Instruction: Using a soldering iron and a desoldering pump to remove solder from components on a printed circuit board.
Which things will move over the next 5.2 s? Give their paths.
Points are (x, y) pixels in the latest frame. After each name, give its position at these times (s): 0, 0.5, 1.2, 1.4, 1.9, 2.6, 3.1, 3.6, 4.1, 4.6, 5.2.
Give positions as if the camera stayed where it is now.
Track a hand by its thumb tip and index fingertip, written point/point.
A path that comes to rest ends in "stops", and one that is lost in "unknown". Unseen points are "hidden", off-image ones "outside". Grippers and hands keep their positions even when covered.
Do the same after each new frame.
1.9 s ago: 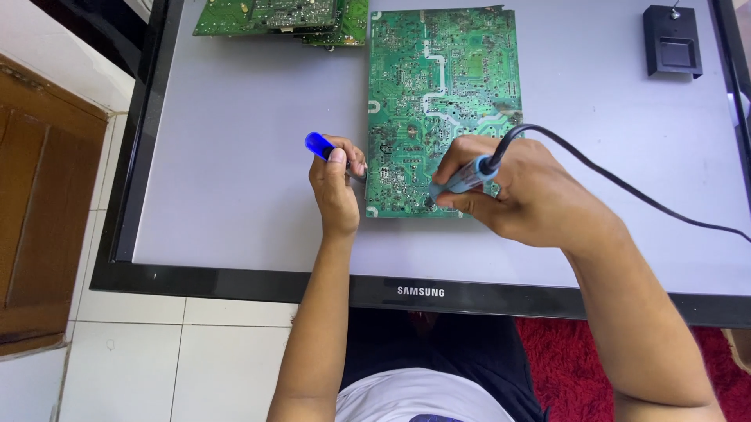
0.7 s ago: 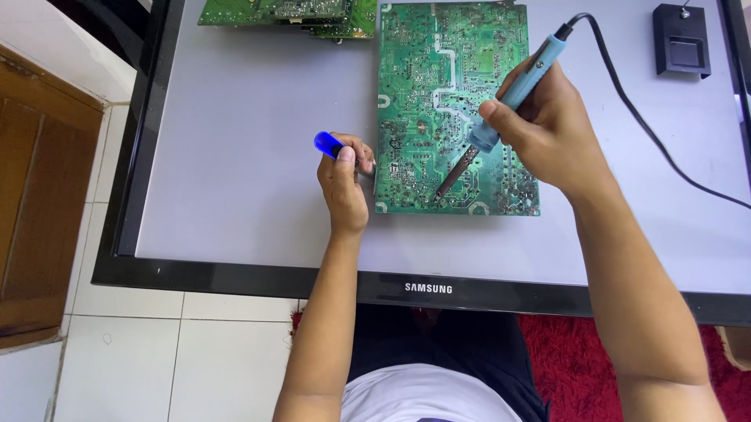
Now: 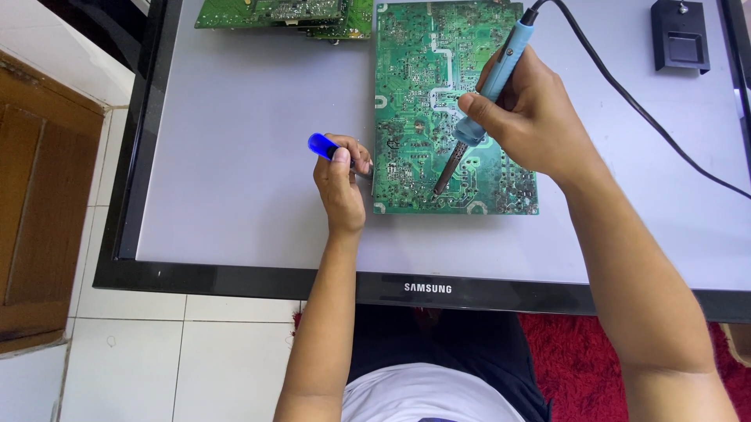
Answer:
light blue soldering iron: (483, 105) (447, 134) (442, 125) (458, 139) (539, 136) (548, 151) (540, 150) (457, 151) (546, 164) (531, 142) (510, 135)
blue and silver desoldering pump: (341, 157) (341, 157) (339, 157) (340, 157) (340, 157) (338, 158) (337, 158) (338, 158) (340, 157) (313, 152) (330, 159)
left hand: (345, 152)/(358, 160) (346, 150)/(358, 159) (343, 151)/(354, 158) (342, 151)/(356, 159) (342, 151)/(355, 158) (341, 152)/(354, 159) (340, 151)/(353, 158) (342, 151)/(353, 158) (342, 151)/(355, 159) (258, 143)/(311, 149) (330, 150)/(339, 158)
right hand: (462, 96)/(491, 92) (425, 149)/(453, 133) (428, 150)/(445, 131) (440, 159)/(457, 153) (523, 132)/(542, 131) (542, 144)/(554, 143) (531, 151)/(547, 136) (442, 173)/(447, 163) (534, 167)/(552, 154) (513, 147)/(528, 136) (489, 145)/(504, 133)

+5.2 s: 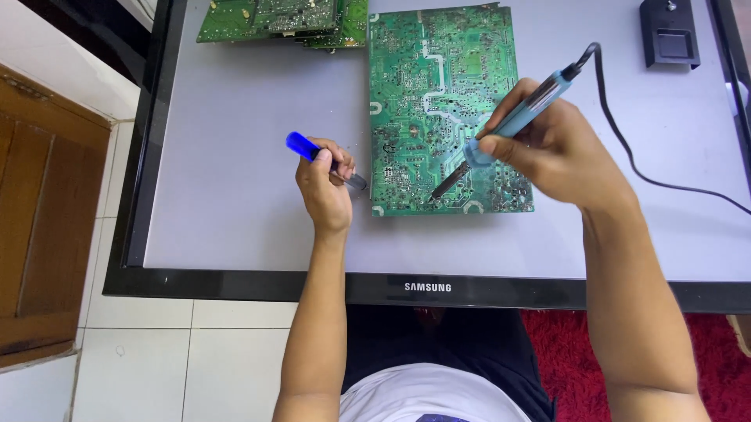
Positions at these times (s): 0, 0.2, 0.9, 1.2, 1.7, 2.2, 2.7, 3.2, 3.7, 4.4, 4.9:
light blue soldering iron: (499, 134) (503, 123) (460, 148) (464, 161) (513, 123) (532, 146) (526, 159) (452, 160) (544, 167) (550, 178) (549, 179)
blue and silver desoldering pump: (327, 163) (338, 164) (343, 154) (344, 156) (341, 158) (345, 157) (374, 168) (367, 168) (356, 170) stops
left hand: (327, 154)/(336, 161) (341, 150)/(352, 167) (349, 146)/(365, 140) (345, 145)/(362, 153) (343, 146)/(358, 153) (329, 139)/(355, 142) (361, 149)/(383, 155) (352, 149)/(373, 154) (341, 152)/(365, 157) (344, 156)/(368, 159) (347, 160)/(366, 166)
right hand: (479, 144)/(493, 132) (490, 130)/(499, 114) (447, 170)/(449, 168) (446, 183)/(449, 177) (494, 127)/(510, 124) (511, 150)/(521, 142) (498, 170)/(508, 157) (445, 188)/(434, 184) (530, 157)/(539, 158) (541, 163)/(549, 168) (541, 165)/(553, 173)

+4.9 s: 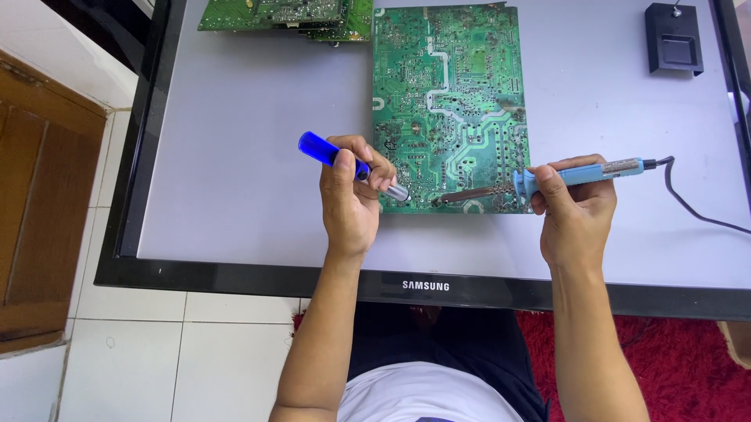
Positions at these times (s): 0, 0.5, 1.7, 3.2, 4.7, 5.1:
light blue soldering iron: (549, 179) (508, 178) (528, 136) (535, 165) (492, 160) (494, 160)
blue and silver desoldering pump: (356, 169) (360, 168) (329, 162) (349, 169) (355, 166) (362, 165)
left hand: (347, 154)/(366, 161) (350, 152)/(369, 161) (286, 148)/(300, 147) (314, 153)/(328, 157) (332, 147)/(354, 156) (343, 150)/(363, 156)
right hand: (542, 165)/(554, 173) (483, 186)/(493, 173) (507, 129)/(522, 124) (515, 160)/(536, 154) (464, 163)/(479, 159) (467, 162)/(480, 158)

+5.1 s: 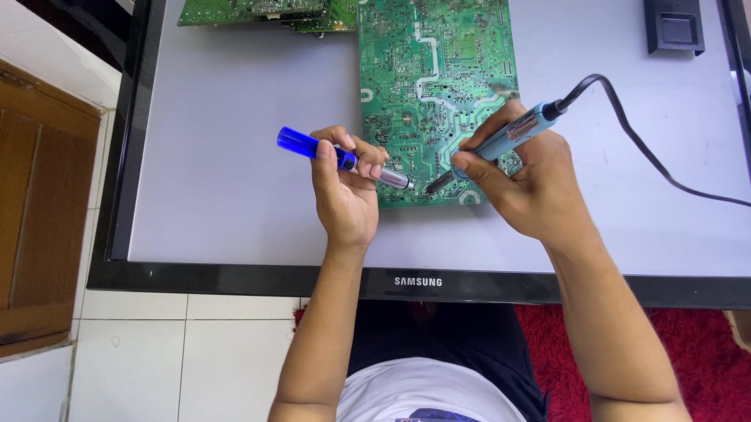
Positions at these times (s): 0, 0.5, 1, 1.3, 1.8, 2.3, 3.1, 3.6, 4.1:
light blue soldering iron: (483, 151) (487, 150) (490, 149) (491, 151) (502, 150) (527, 150) (580, 151) (547, 159) (547, 152)
blue and silver desoldering pump: (347, 161) (351, 161) (314, 160) (317, 153) (300, 147) (383, 164) (400, 159) (320, 160) (328, 149)
left hand: (326, 145)/(348, 151) (330, 145)/(353, 151) (256, 174)/(325, 172) (309, 142)/(332, 143) (293, 135)/(306, 142) (381, 151)/(394, 161) (403, 170)/(425, 168) (284, 147)/(332, 169) (332, 141)/(350, 142)
right hand: (456, 154)/(469, 150) (458, 152)/(473, 149) (462, 151)/(473, 148) (464, 153)/(473, 149) (477, 149)/(483, 149) (510, 141)/(523, 140) (567, 137)/(584, 137) (533, 147)/(551, 145) (532, 143)/(550, 140)

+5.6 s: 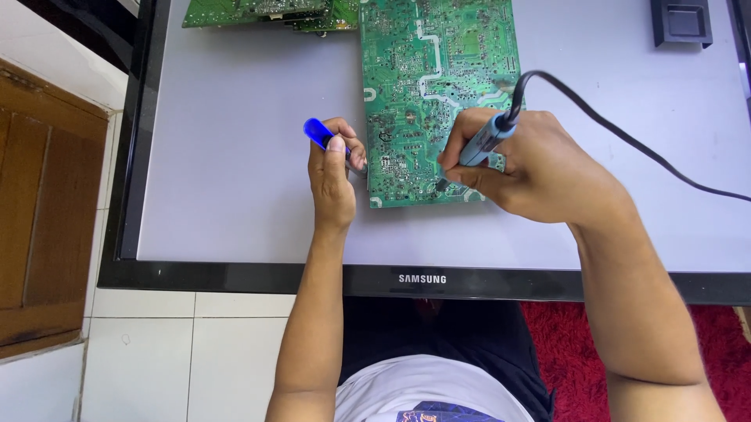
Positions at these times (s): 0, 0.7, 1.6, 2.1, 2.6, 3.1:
light blue soldering iron: (469, 156) (545, 172) (449, 129) (526, 138) (558, 175) (556, 171)
blue and silver desoldering pump: (336, 148) (329, 151) (327, 152) (323, 151) (320, 153) (329, 153)
left hand: (336, 140)/(352, 139) (329, 142)/(344, 141) (329, 143)/(342, 143) (323, 141)/(338, 143) (312, 143)/(326, 144) (328, 146)/(344, 148)
right hand: (458, 173)/(453, 172) (526, 178)/(539, 170) (434, 153)/(430, 151) (501, 140)/(514, 132) (550, 162)/(556, 164) (552, 156)/(559, 163)

